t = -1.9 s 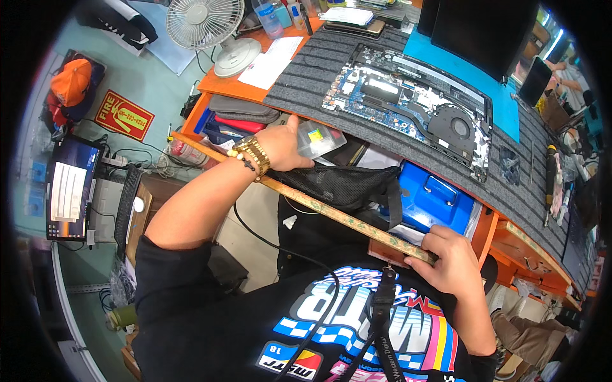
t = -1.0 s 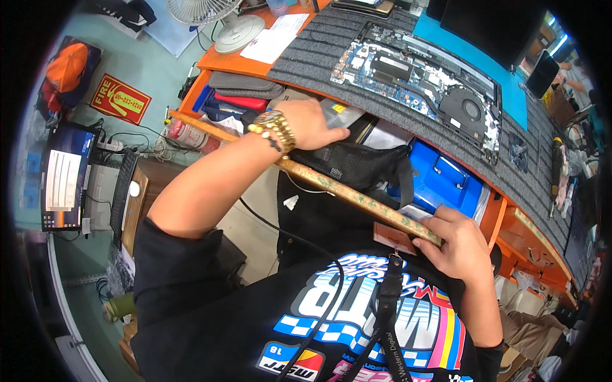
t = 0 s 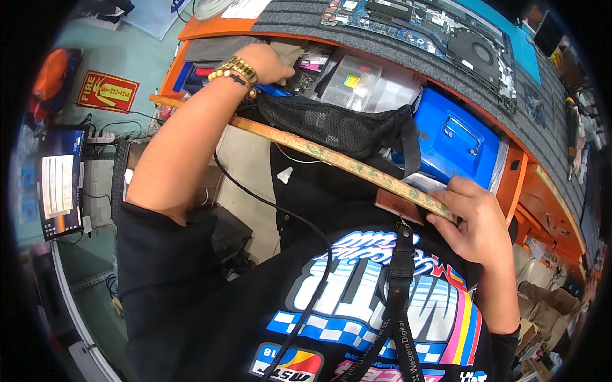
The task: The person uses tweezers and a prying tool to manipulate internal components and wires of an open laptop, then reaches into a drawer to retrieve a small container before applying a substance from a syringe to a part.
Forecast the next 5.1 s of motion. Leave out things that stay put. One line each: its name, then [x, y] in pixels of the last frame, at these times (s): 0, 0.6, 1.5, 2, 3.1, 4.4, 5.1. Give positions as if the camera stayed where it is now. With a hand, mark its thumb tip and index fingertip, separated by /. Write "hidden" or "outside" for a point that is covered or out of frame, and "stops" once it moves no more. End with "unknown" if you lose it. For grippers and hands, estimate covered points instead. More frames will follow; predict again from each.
clear plastic box with yellow label: [351, 84] [351, 84] [351, 84] [351, 84] [336, 77] [321, 64] [313, 57]
khaki cloth pouch: [285, 53] [250, 63] [263, 52] [281, 41] stops
wide orange desk drawer: [320, 151] [324, 148] [321, 148] [320, 160] [311, 164] [311, 157] [325, 127]
left hand: [290, 76]/[263, 68] [233, 58]/[218, 72] [257, 55]/[228, 66] [325, 81]/[293, 78] [319, 78]/[323, 72] [325, 83]/[302, 70] [217, 65]/[230, 67]
right hand: [436, 220]/[438, 199] [437, 218]/[438, 197] [433, 226]/[434, 204] [431, 229]/[432, 209] [430, 230]/[432, 210] [427, 228]/[432, 211] [445, 193]/[453, 179]

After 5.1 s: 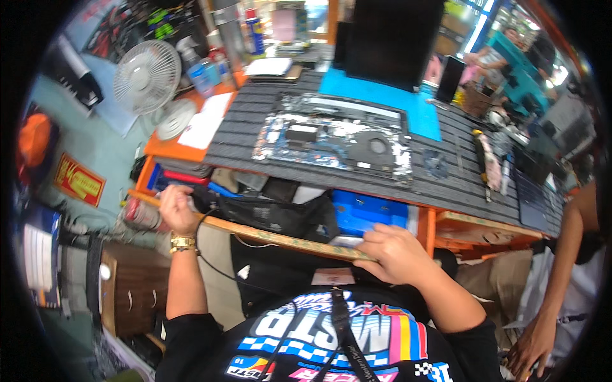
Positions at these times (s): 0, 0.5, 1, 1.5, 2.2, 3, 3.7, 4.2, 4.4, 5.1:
wide orange desk drawer: [268, 233] [309, 207] [250, 182] stops
black computer case: [206, 321] [206, 321] [206, 321] [206, 321] [206, 321] [206, 321] [154, 318] [160, 315] stops
left hand: [181, 191]/[189, 191] [199, 144]/[198, 140] [258, 84]/[260, 78] [263, 89]/[266, 90] [236, 74]/[242, 77] [179, 291]/[179, 294] [170, 317]/[154, 314] [172, 313]/[165, 314] [172, 311]/[166, 321] [179, 318]/[169, 318]
right hand: [363, 264]/[367, 252] [394, 202]/[404, 184] [436, 186]/[451, 163] [452, 176]/[461, 163] [458, 173]/[464, 161] [469, 154]/[473, 149] [487, 147]/[499, 148] [440, 101]/[456, 100] [455, 115]/[471, 114] [498, 121]/[510, 115]

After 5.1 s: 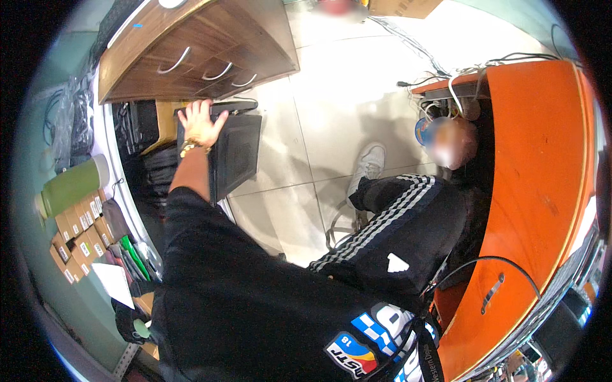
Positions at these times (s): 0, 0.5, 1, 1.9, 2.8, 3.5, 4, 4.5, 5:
black computer case: [222, 151] [222, 155] [229, 159] [217, 172] stops
wooden cabinet drawer with metal handle: [244, 78] [244, 78] [244, 78] [250, 101] [248, 101] hidden hidden hidden hidden
wooden cabinet drawer with metal handle and lock: [217, 69] [217, 69] [217, 69] [217, 69] [217, 69] [220, 74] [222, 94] stops
left hand: [224, 118]/[210, 102] [223, 104]/[206, 102] [242, 104]/[232, 96] [279, 136]/[262, 129] [252, 103]/[258, 110] [239, 94]/[228, 82] [202, 109]/[202, 109] [189, 105]/[189, 104] [193, 103]/[179, 95]

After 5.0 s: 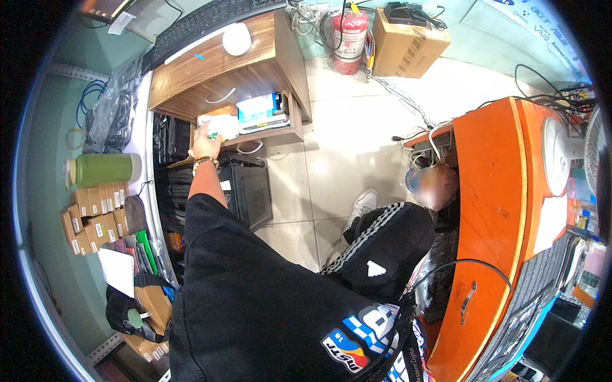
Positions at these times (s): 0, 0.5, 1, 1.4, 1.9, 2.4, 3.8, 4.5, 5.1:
wooden cabinet drawer with metal handle and lock: [247, 132] [247, 132] [247, 132] [247, 132] [247, 132] [243, 110] [234, 101] hidden hidden
white cotton ball: hidden hidden hidden hidden hidden [247, 114] hidden [560, 327] [520, 354]
left hand: [219, 135]/[207, 126] [214, 129]/[210, 125] [216, 127]/[208, 127] [203, 130]/[205, 133] [206, 154]/[211, 155] [244, 113]/[246, 110] [242, 177]/[246, 191] [553, 338]/[555, 333] [515, 362]/[537, 353]
right hand: outside outside outside outside outside outside outside outside [513, 367]/[518, 367]

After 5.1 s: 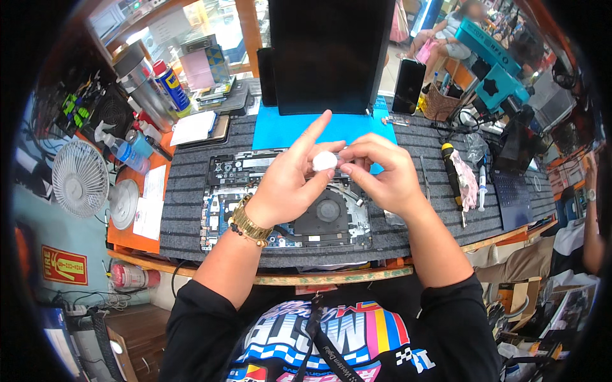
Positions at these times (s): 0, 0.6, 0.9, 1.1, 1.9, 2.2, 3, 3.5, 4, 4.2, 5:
white cotton ball: [324, 161] [322, 153] [319, 156] [322, 163] [275, 108] [288, 120] stops
tiny tuft of white cotton: hidden hidden hidden hidden [373, 128] [370, 134] [349, 154] [345, 156] [345, 155] [345, 154] [335, 157]
left hand: [331, 172]/[325, 118] [330, 162]/[332, 133] [328, 163]/[327, 153] [334, 167]/[330, 163] [281, 115]/[279, 104] [288, 116]/[286, 101] [347, 158]/[343, 153] [340, 155]/[338, 156] [340, 156]/[343, 155] [341, 157]/[343, 156] [333, 156]/[331, 160]
right hand: [347, 169]/[346, 156] [340, 156]/[340, 154] [340, 159]/[341, 156] [342, 164]/[345, 163] [378, 129]/[379, 129] [374, 133]/[375, 134] [359, 157]/[356, 154] [352, 163]/[353, 153] [351, 160]/[353, 152] [352, 159]/[353, 154] [381, 147]/[375, 133]

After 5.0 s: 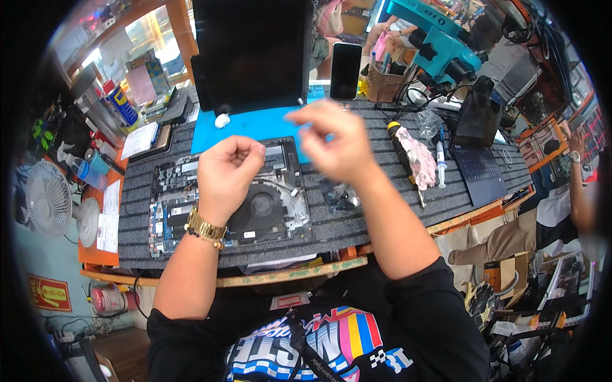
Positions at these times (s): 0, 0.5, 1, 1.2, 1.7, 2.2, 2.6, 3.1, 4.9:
open laptop with exposed motherboard: [231, 198] [231, 198] [231, 198] [231, 198] [231, 198] [231, 198] [225, 201] [214, 185] [241, 193]
tiny tuft of white cotton: [263, 149] hidden hidden hidden hidden hidden hidden hidden [327, 214]
metal tweezers: [370, 154] [370, 153] [419, 189] [407, 195] [382, 212] [347, 237] [345, 236] [375, 210] [366, 235]
left hand: [259, 148]/[260, 153] [326, 231]/[323, 228] [322, 223]/[323, 215] [317, 223]/[325, 219] [249, 153]/[240, 140] [259, 143]/[236, 146] [262, 138]/[235, 141] [251, 121]/[210, 114] [197, 179]/[179, 190]
right hand: [308, 131]/[299, 118] [375, 170]/[386, 168] [400, 201]/[409, 196] [394, 205]/[403, 200] [365, 229]/[376, 215] [328, 247]/[338, 238] [323, 249]/[334, 241] [358, 229]/[373, 207] [339, 227]/[344, 223]

